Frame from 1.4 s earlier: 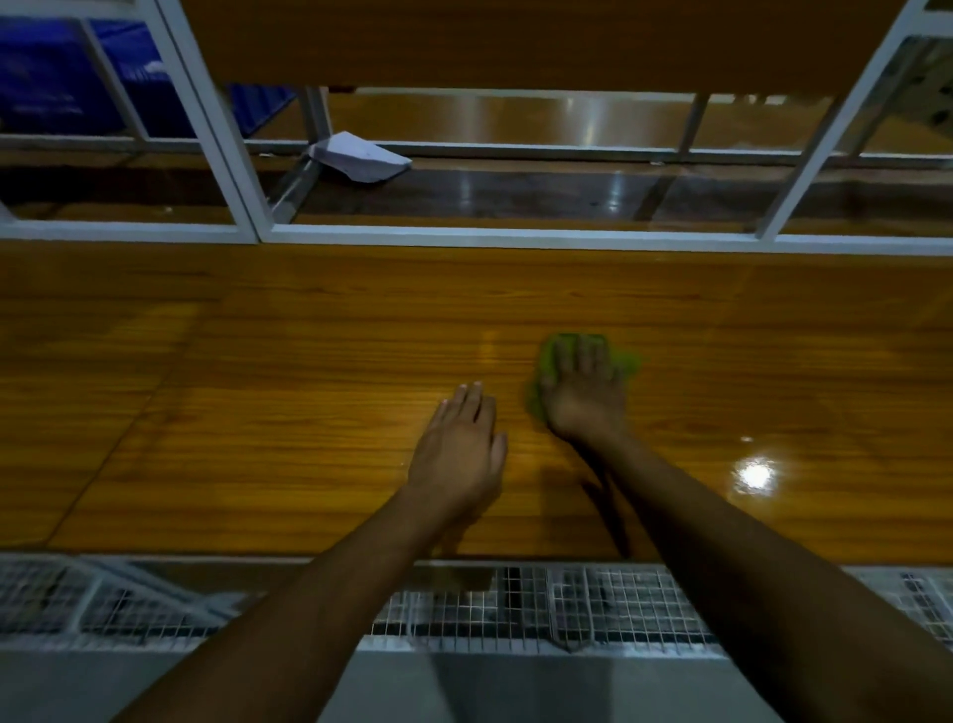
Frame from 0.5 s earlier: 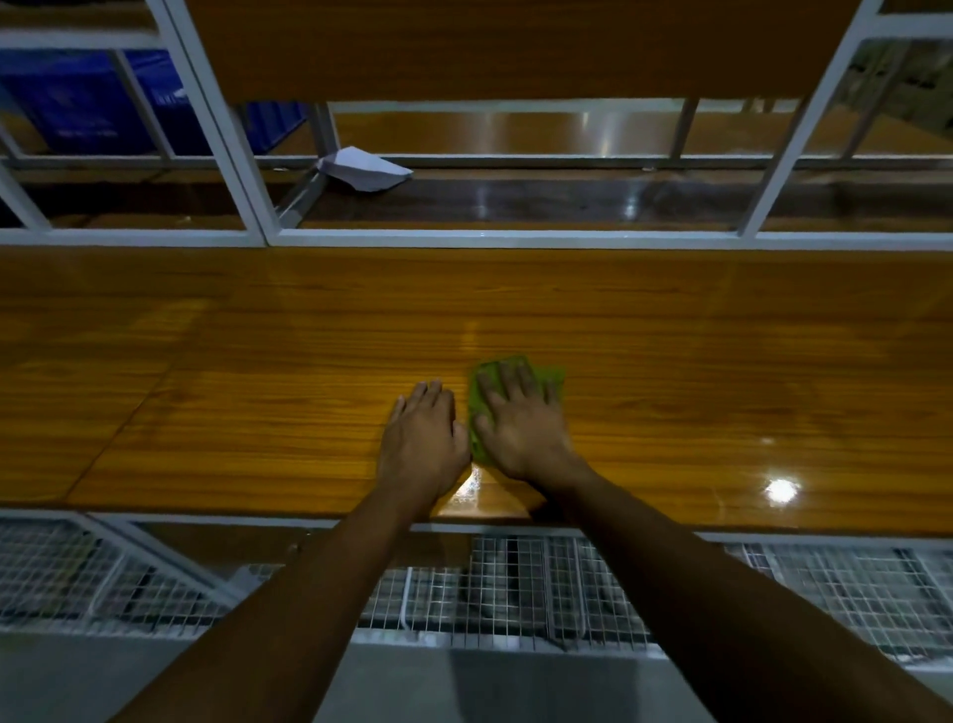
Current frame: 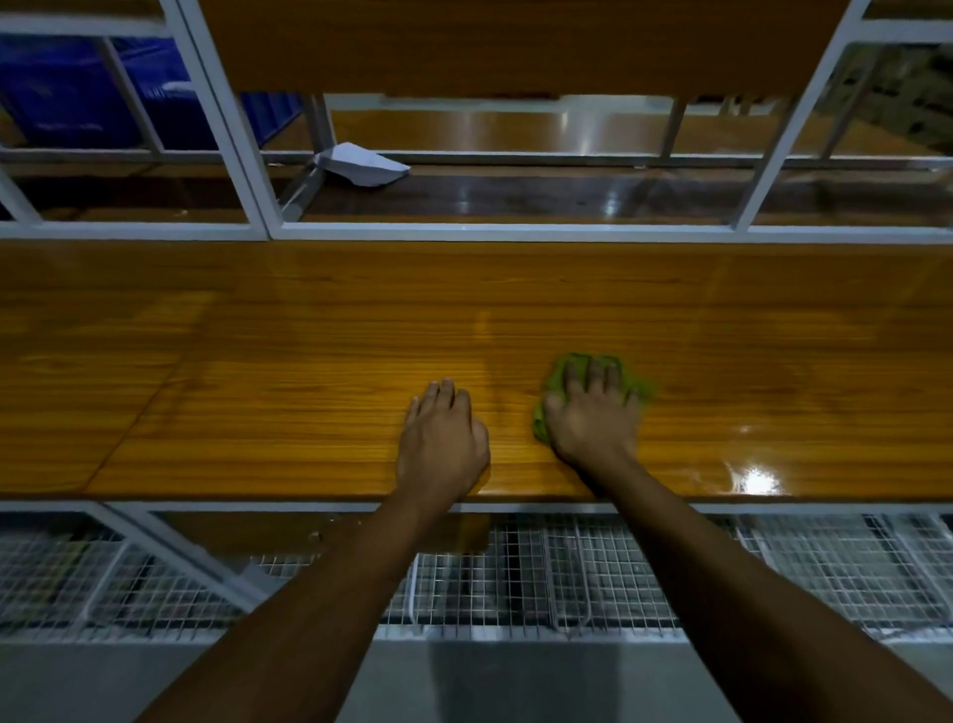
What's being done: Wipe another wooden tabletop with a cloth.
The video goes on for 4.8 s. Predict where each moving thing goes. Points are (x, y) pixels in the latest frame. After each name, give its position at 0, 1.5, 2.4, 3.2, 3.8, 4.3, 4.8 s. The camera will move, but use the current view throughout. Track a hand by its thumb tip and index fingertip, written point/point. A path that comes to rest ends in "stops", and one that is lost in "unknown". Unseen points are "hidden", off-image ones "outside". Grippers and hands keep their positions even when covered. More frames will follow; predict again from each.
green cleaning cloth: (587, 392) (567, 442) (393, 431) (399, 446) (295, 455) (374, 436) (172, 478)
left hand: (477, 417)/(462, 390) (443, 459)/(450, 410) (328, 419)/(326, 418) (329, 428)/(332, 410) (245, 431)/(254, 416) (206, 448)/(230, 401) (92, 382)/(132, 365)
right hand: (552, 390)/(577, 357) (524, 436)/(553, 395) (345, 437)/(363, 394) (358, 458)/(373, 407) (247, 464)/(278, 428) (327, 438)/(374, 393) (108, 508)/(137, 472)

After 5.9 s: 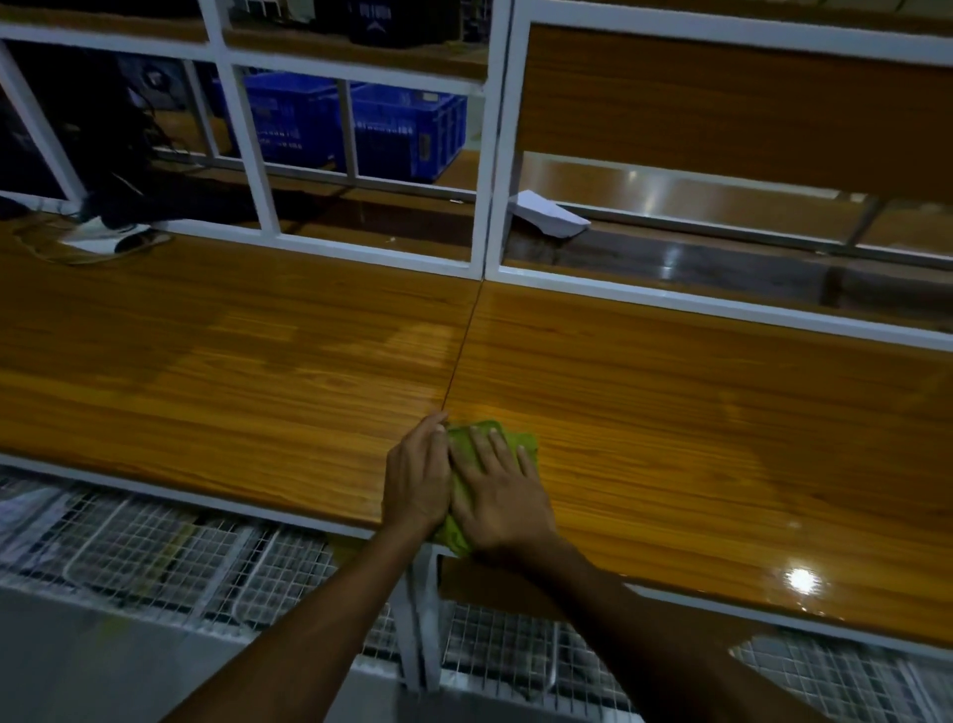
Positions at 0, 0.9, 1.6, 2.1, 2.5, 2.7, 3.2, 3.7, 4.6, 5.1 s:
green cleaning cloth: (484, 474) (581, 437) (516, 370) (505, 369) (500, 380) (520, 370) (531, 352) (513, 329) (560, 311) (610, 325)
left hand: (437, 427)/(447, 413) (469, 444)/(458, 439) (457, 376)/(454, 349) (475, 380)/(462, 357) (472, 379)/(460, 354) (487, 383)/(469, 360) (486, 365)/(482, 344) (485, 342)/(482, 327) (505, 315)/(495, 298) (506, 319)/(497, 303)
right hand: (449, 483)/(456, 434) (547, 427)/(565, 395) (485, 367)/(497, 339) (476, 368)/(486, 339) (473, 385)/(468, 355) (491, 367)/(498, 339) (504, 354)/(512, 327) (485, 329)/(491, 310) (534, 303)/(557, 288) (581, 317)/(604, 301)

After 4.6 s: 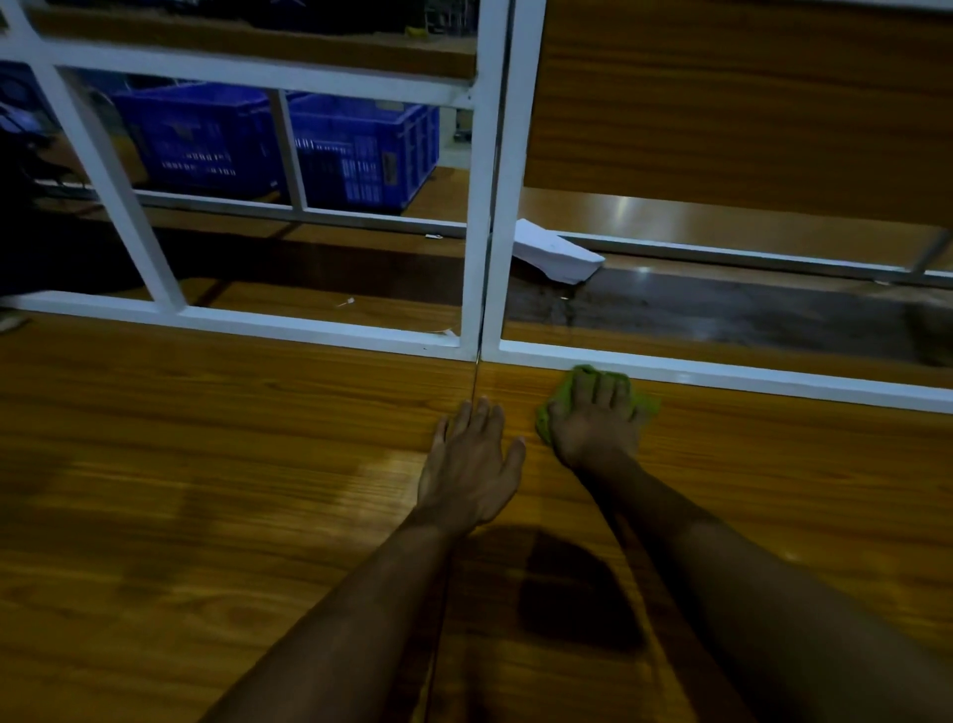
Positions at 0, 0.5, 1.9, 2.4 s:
green cleaning cloth: (591, 405) (665, 426) (558, 489) (692, 485)
left hand: (519, 434)/(499, 398) (523, 445)/(504, 408) (533, 532)/(500, 475) (529, 607)/(499, 535)
right hand: (554, 398)/(583, 368) (625, 418)/(651, 387) (523, 506)/(518, 452) (651, 487)/(667, 444)

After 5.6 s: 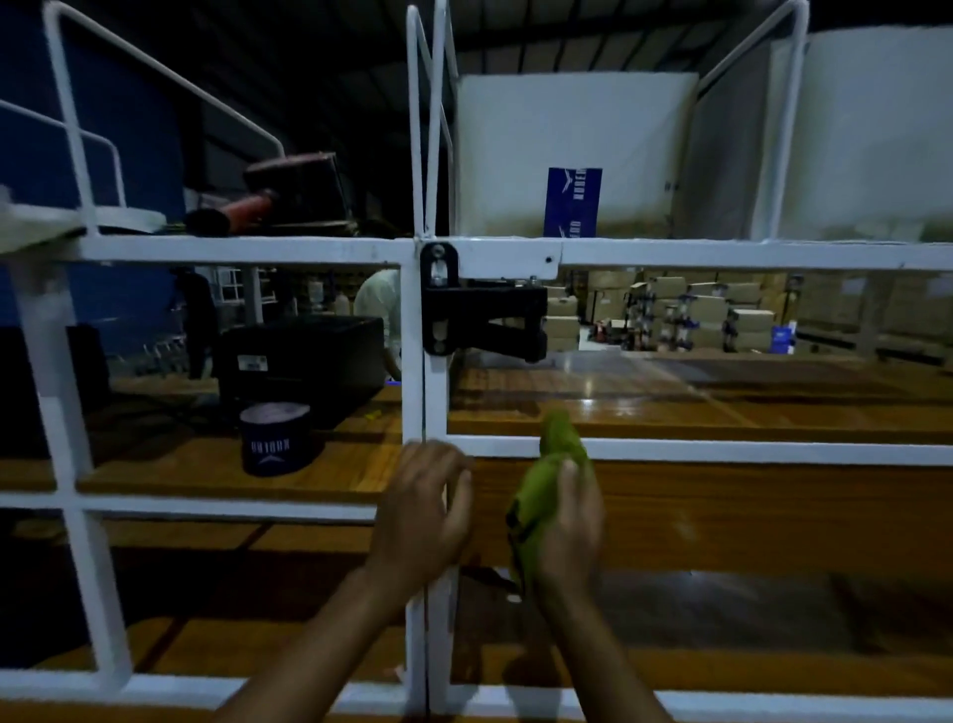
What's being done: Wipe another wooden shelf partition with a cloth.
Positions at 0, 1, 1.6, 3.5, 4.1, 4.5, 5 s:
green cleaning cloth: (545, 499) (512, 435) (511, 445) (576, 466) (630, 432) (587, 434) (621, 433)
left hand: (464, 470)/(475, 468) (467, 446)/(469, 395) (473, 451)/(470, 392) (491, 474)/(491, 418) (504, 452)/(500, 415) (514, 444)/(510, 412) (567, 443)/(559, 416)
right hand: (543, 447)/(535, 439) (488, 431)/(502, 406) (459, 475)/(472, 426) (541, 518)/(570, 464) (601, 413)/(615, 410) (556, 434)/(567, 408) (585, 427)/(597, 414)

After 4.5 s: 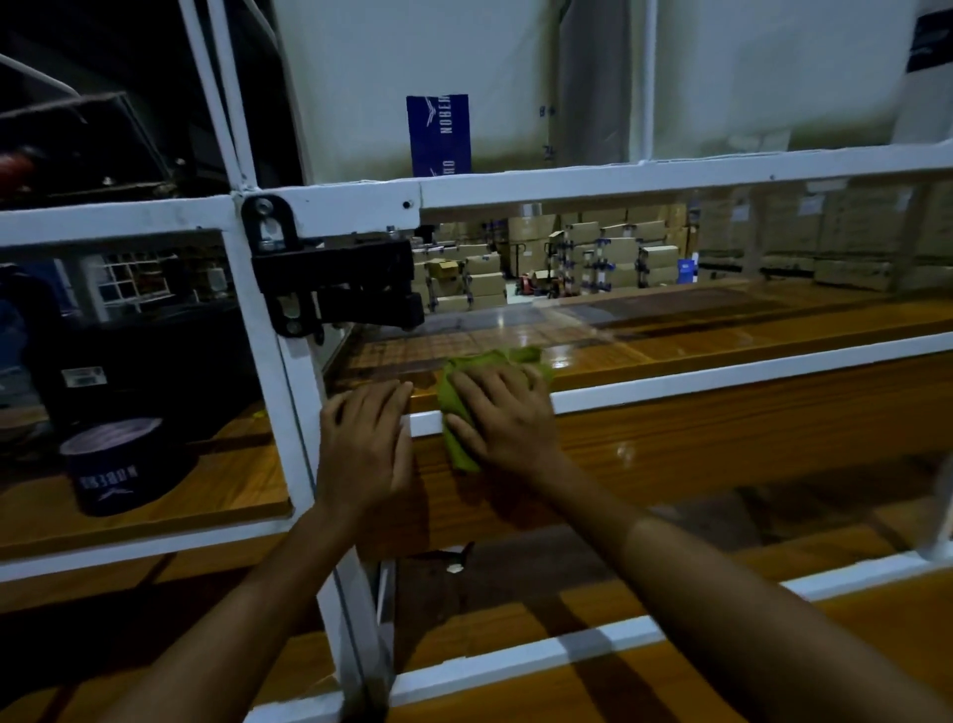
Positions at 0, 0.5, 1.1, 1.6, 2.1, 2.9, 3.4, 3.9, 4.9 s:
green cleaning cloth: (488, 398) (524, 390) (519, 387) (578, 380) (618, 400) (578, 496) (625, 476) (607, 413) (638, 361)
left hand: (407, 423)/(402, 387) (465, 412)/(456, 384) (477, 403)/(465, 381) (494, 374)/(481, 379) (497, 395)/(468, 370) (504, 428)/(499, 379) (506, 433)/(506, 384) (564, 395)/(554, 355) (586, 362)/(568, 365)
right hand: (454, 404)/(465, 373) (485, 391)/(498, 375) (493, 381)/(503, 375) (546, 376)/(553, 363) (577, 403)/(612, 356) (541, 517)/(557, 467) (584, 496)/(600, 447) (573, 438)/(577, 386) (608, 344)/(609, 362)

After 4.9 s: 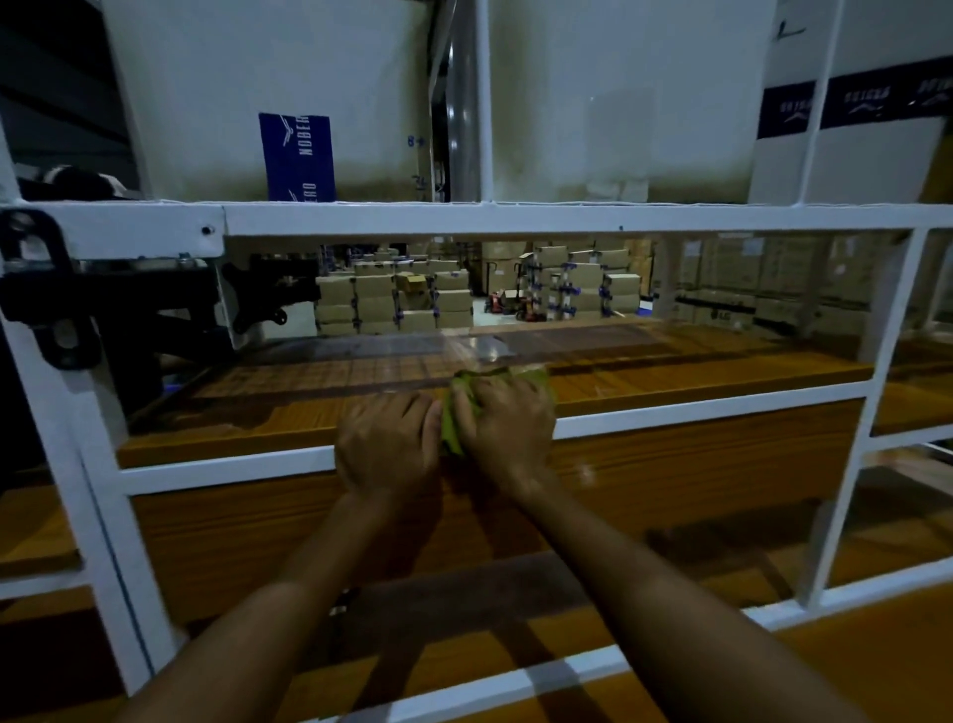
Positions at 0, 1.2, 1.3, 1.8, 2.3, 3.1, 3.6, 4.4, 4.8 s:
green cleaning cloth: (496, 405) (586, 401) (620, 394) (614, 394) (595, 407) (646, 485) (634, 476) (604, 414) (634, 392)
left hand: (434, 406)/(424, 407) (547, 368)/(513, 389) (545, 373)/(511, 403) (537, 388)/(521, 402) (543, 397)/(528, 401) (550, 427)/(542, 385) (558, 423)/(546, 380) (559, 422)/(542, 390) (611, 378)/(583, 399)
right hand: (462, 387)/(471, 404) (569, 375)/(565, 391) (607, 367)/(601, 385) (601, 369)/(599, 385) (577, 400)/(575, 376) (632, 481)/(665, 463) (590, 479)/(639, 447) (584, 426)/(581, 382) (616, 374)/(614, 395)

